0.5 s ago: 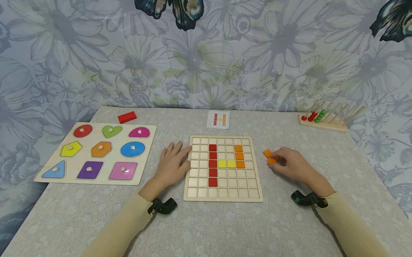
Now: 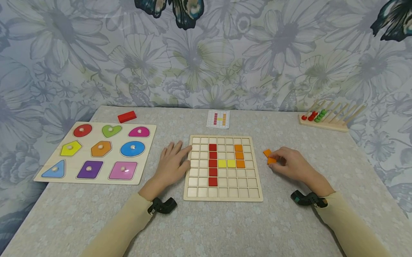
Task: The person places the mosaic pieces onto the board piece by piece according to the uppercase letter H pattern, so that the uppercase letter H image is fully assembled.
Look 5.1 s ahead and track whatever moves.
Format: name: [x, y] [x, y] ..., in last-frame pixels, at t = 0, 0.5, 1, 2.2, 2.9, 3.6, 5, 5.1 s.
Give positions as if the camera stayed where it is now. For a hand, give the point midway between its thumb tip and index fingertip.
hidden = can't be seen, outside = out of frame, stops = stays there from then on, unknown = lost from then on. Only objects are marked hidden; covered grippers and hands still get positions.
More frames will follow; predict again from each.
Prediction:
orange square mosaic tile: [272, 161] [270, 160] [257, 161] [243, 167] [242, 171] stops
right hand: [265, 162] [262, 161] [249, 162] [235, 169] [234, 173] [234, 173] [245, 165] [248, 164]

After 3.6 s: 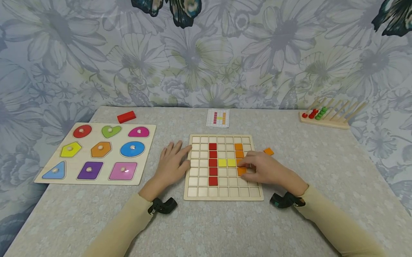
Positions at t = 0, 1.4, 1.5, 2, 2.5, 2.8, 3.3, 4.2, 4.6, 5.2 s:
right hand: [234, 172] [245, 164] [248, 163] [261, 155] [266, 152] [267, 152] [265, 151] [264, 154] stops

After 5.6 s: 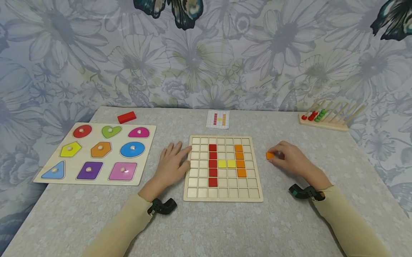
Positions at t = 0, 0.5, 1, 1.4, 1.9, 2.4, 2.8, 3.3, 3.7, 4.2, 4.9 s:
orange square mosaic tile: [270, 156] [270, 154] [269, 153] [269, 153] [265, 156] [256, 162] [251, 168] [247, 174] [246, 177] [245, 179] [244, 181]
right hand: [265, 156] [264, 155] [264, 155] [263, 155] [259, 157] [250, 164] [245, 170] [241, 175] [239, 179] [238, 180] [237, 182]

